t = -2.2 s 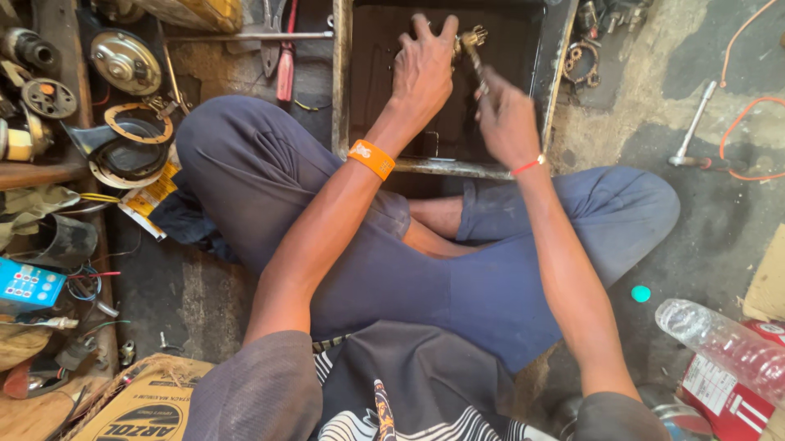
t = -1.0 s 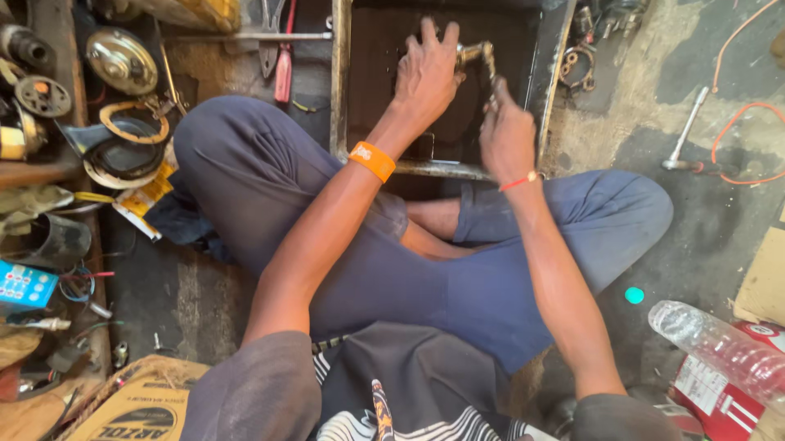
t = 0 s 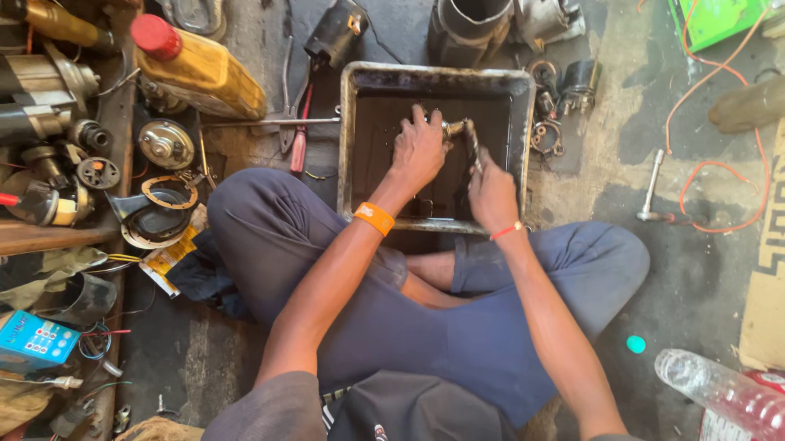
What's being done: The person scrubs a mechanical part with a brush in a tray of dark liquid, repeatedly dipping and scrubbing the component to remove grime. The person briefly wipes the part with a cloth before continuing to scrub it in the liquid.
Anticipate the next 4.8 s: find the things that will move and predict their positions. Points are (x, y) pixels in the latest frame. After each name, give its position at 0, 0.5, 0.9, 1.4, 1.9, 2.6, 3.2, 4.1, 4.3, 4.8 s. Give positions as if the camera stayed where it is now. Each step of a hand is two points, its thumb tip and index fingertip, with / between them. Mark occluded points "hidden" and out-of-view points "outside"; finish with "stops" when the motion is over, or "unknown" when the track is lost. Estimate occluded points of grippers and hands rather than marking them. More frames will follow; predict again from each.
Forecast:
metal motor armature assembly: (448, 130) (445, 126) (444, 123) (444, 122) (442, 127) (442, 132) (440, 138) (422, 154) stops
grimy toothbrush: (473, 145) (476, 143) (469, 142) (475, 136) (469, 146) (471, 135) (467, 155) (482, 146) (468, 158) (466, 162)
left hand: (446, 147)/(433, 116) (446, 146)/(433, 114) (446, 144)/(433, 112) (447, 142)/(432, 111) (444, 145)/(430, 115) (445, 149)/(435, 118) (446, 104)/(424, 109) (418, 128)/(402, 117) (404, 153)/(420, 122) (412, 166)/(424, 118)
right hand: (472, 171)/(472, 150) (476, 173)/(475, 153) (472, 172)/(474, 151) (475, 168)/(477, 145) (471, 171)/(472, 148) (470, 166)/(473, 144) (474, 169)/(470, 147) (485, 167)/(482, 147) (480, 176)/(475, 165) (478, 179)/(476, 170)

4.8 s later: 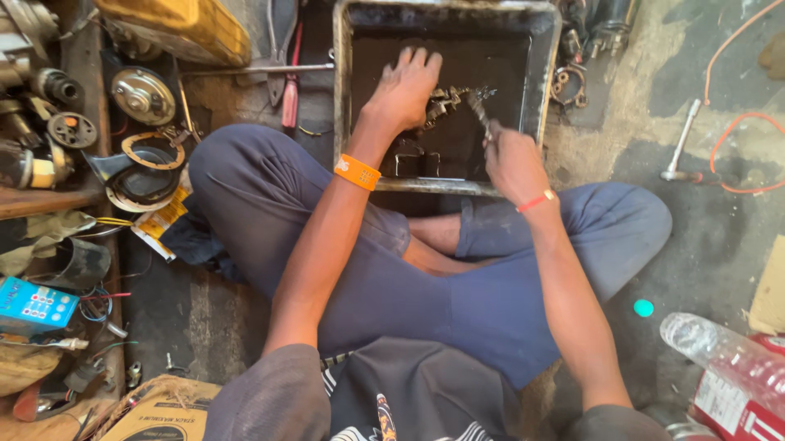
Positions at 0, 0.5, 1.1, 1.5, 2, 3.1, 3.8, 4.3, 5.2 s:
metal motor armature assembly: (434, 104) (447, 98) (448, 102) (450, 101) (448, 107) (398, 113) (460, 84) (462, 81) (470, 97)
grimy toothbrush: (483, 118) (472, 102) (462, 105) (475, 105) (467, 120) (484, 111) (456, 102) (463, 103) (483, 123)
left hand: (422, 120)/(438, 64) (441, 117)/(445, 79) (441, 122)/(443, 85) (445, 122)/(446, 81) (444, 122)/(448, 83) (402, 93)/(388, 76) (443, 96)/(451, 96) (445, 104)/(451, 102) (449, 97)/(468, 83)
right hand: (495, 137)/(494, 127) (483, 137)/(480, 115) (478, 141)/(474, 119) (482, 135)/(479, 119) (482, 138)/(478, 122) (494, 136)/(488, 119) (467, 139)/(465, 118) (468, 147)/(467, 129) (493, 136)/(490, 118)

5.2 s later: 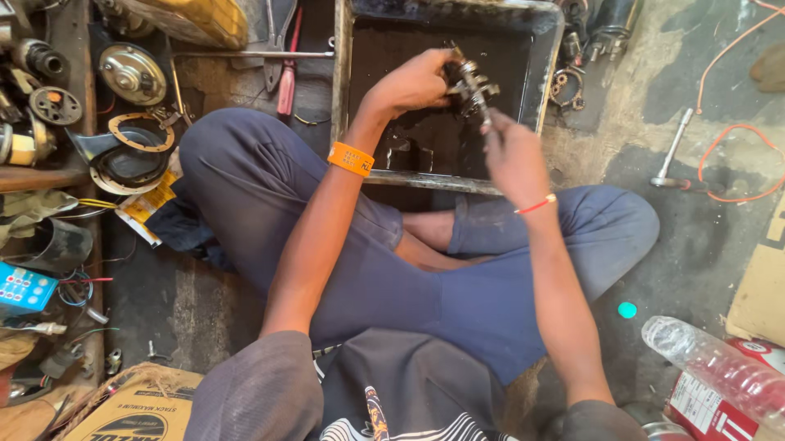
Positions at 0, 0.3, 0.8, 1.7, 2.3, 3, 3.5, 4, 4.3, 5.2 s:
metal motor armature assembly: (470, 86) (494, 70) (488, 77) (497, 73) (494, 68) (502, 75) (492, 86) (485, 103) (491, 100) (495, 73)
grimy toothbrush: (483, 113) (529, 85) (510, 91) (517, 75) (515, 79) (524, 96) (521, 102) (526, 111) (511, 135) (497, 142)
left hand: (448, 86)/(468, 71) (472, 92)/(487, 42) (487, 92)/(483, 59) (485, 82)/(479, 66) (490, 73)/(484, 51) (493, 77)/(486, 70) (484, 67)/(472, 28) (462, 114)/(499, 59) (469, 103)/(500, 66) (488, 81)/(499, 39)
right hand: (493, 126)/(490, 108) (529, 110)/(523, 96) (515, 117)/(512, 93) (522, 111)/(520, 82) (522, 109)/(519, 87) (526, 127)/(530, 103) (529, 129)/(530, 108) (536, 134)/(532, 136) (528, 155)/(522, 161) (507, 161)/(508, 147)

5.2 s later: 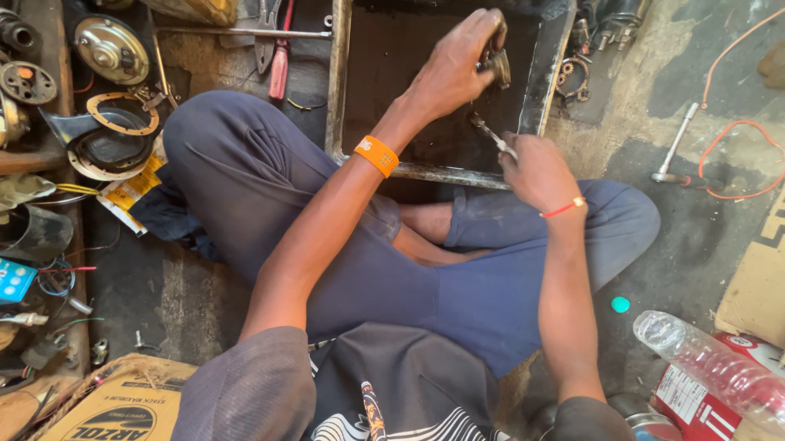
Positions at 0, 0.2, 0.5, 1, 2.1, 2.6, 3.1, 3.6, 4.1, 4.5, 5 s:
metal motor armature assembly: (493, 64) (490, 60) (458, 77) (476, 61) (472, 56) (474, 48) (476, 43) (481, 40) (484, 50) (492, 60) (493, 61)
grimy toothbrush: (493, 136) (489, 132) (494, 151) (481, 135) (477, 127) (478, 70) (481, 75) (485, 65) (488, 76) (498, 71) (502, 70)
left hand: (486, 72)/(498, 28) (496, 73)/(493, 36) (498, 85)/(506, 64) (486, 72)/(491, 5) (483, 88)/(480, 27) (483, 64)/(475, 20) (479, 52)/(472, 11) (486, 71)/(480, 12) (480, 73)/(486, 19) (477, 83)/(488, 28) (477, 83)/(492, 27)
right hand: (503, 156)/(504, 141) (498, 150)/(498, 138) (496, 161)/(493, 152) (489, 153)/(492, 147) (489, 153)/(480, 130) (489, 116)/(487, 78) (480, 115)/(477, 77) (493, 115)/(489, 84) (496, 114)/(493, 83) (492, 112)/(490, 91) (499, 111)/(495, 91)

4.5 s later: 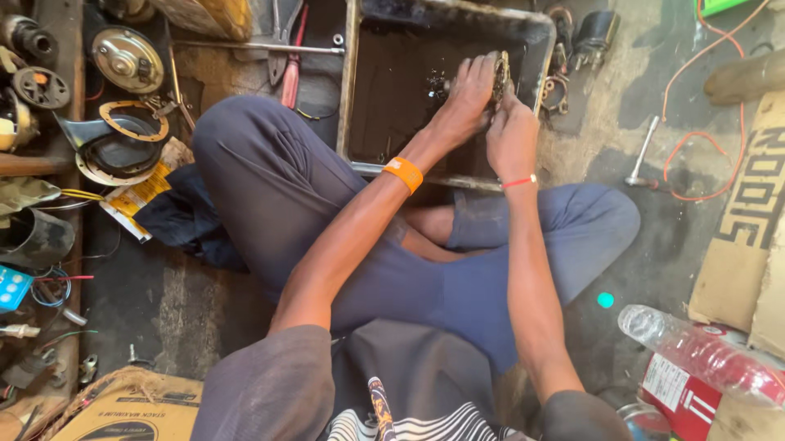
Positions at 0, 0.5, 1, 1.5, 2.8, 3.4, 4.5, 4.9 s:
metal motor armature assembly: (493, 80) (494, 81) (493, 75) (489, 70) (460, 58) (463, 51) (484, 70) (479, 61)
grimy toothbrush: (504, 86) (505, 86) (505, 86) (505, 105) (463, 134) (474, 124) (495, 97) (489, 93)
left hand: (478, 100)/(490, 52) (479, 100)/(494, 52) (479, 92)/(494, 44) (488, 89)/(489, 38) (469, 73)/(460, 19) (473, 69)/(462, 19) (478, 72)/(479, 27) (481, 68)/(474, 36)
right hand: (499, 121)/(497, 103) (503, 121)/(499, 104) (506, 126)/(501, 98) (518, 146)/(512, 112) (470, 147)/(471, 128) (478, 142)/(476, 121) (494, 111)/(491, 91) (495, 118)/(495, 84)

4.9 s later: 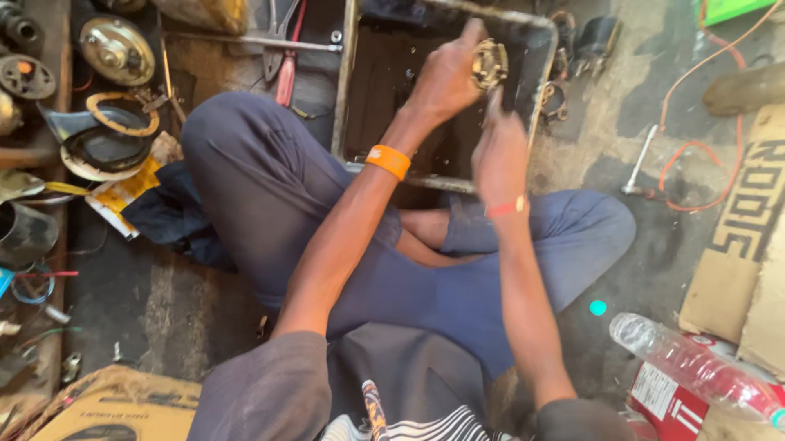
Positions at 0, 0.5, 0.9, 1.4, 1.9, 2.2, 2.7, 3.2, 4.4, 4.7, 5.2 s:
metal motor armature assembly: (486, 65) (486, 77) (493, 82) (489, 87) (490, 85) (490, 81) (490, 72) (487, 75) (486, 80) (488, 76) (490, 83)
grimy toothbrush: (495, 98) (509, 88) (512, 98) (507, 101) (510, 99) (505, 91) (499, 101) (523, 94) (507, 102) (505, 102) (518, 88)
left hand: (487, 71)/(482, 40) (486, 84)/(493, 39) (491, 88)/(501, 58) (477, 97)/(499, 64) (475, 95)/(497, 68) (487, 87)/(496, 53) (475, 77)/(490, 36) (491, 82)/(488, 39) (493, 83)/(497, 51) stops
right hand: (500, 124)/(501, 89) (520, 128)/(514, 95) (523, 131)/(519, 101) (520, 139)/(512, 118) (516, 134)/(510, 110) (506, 134)/(507, 109) (505, 141)/(501, 112) (527, 123)/(521, 99) (518, 129)/(509, 96) (516, 137)/(508, 106) (522, 125)/(514, 99)

